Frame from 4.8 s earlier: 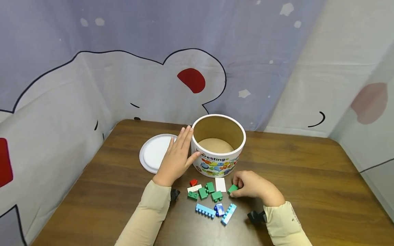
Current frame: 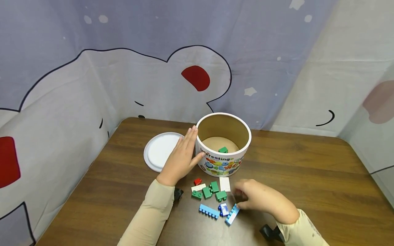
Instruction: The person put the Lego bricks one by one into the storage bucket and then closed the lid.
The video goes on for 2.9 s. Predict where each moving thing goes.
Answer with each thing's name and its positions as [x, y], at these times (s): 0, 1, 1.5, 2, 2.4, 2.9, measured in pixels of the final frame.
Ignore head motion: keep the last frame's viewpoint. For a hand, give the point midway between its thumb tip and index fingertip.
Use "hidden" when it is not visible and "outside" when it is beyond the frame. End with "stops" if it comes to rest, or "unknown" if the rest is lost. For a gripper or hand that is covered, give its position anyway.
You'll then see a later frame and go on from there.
long light blue Lego brick: [233, 215] [230, 213] [230, 205] [227, 185] [227, 165] [224, 137]
right hand: [233, 200] [233, 206] [232, 197] [232, 181] [233, 162] [230, 136]

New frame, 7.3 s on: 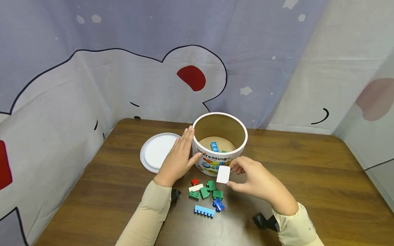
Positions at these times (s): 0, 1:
wide white Lego brick: [223, 174] [220, 141]
right hand: [227, 175] [224, 143]

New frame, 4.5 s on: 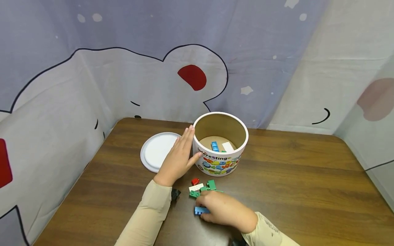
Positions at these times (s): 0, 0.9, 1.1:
long light blue Lego brick: [203, 211] [210, 191] [213, 185]
right hand: [199, 211] [204, 190] [206, 184]

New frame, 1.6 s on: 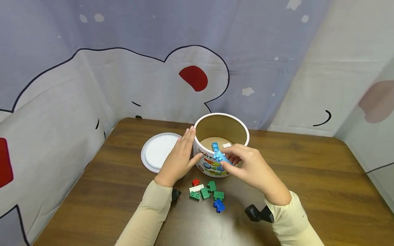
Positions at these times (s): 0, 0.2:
long light blue Lego brick: [222, 159] [225, 146]
right hand: [219, 159] [221, 146]

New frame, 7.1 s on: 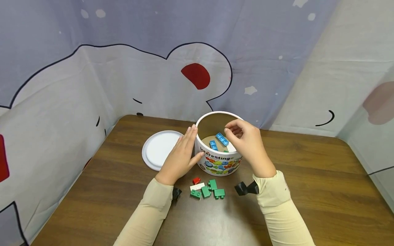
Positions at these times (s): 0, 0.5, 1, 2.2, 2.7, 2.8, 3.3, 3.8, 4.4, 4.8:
green Lego brick: [219, 193] [219, 193] [219, 193] [219, 194] [219, 191] [219, 191] [217, 183] [213, 190] [225, 205] [224, 205]
right hand: [223, 129] [221, 160] [217, 184] [223, 192] [224, 191] [224, 191] [221, 185] [220, 175] [221, 204] [222, 204]

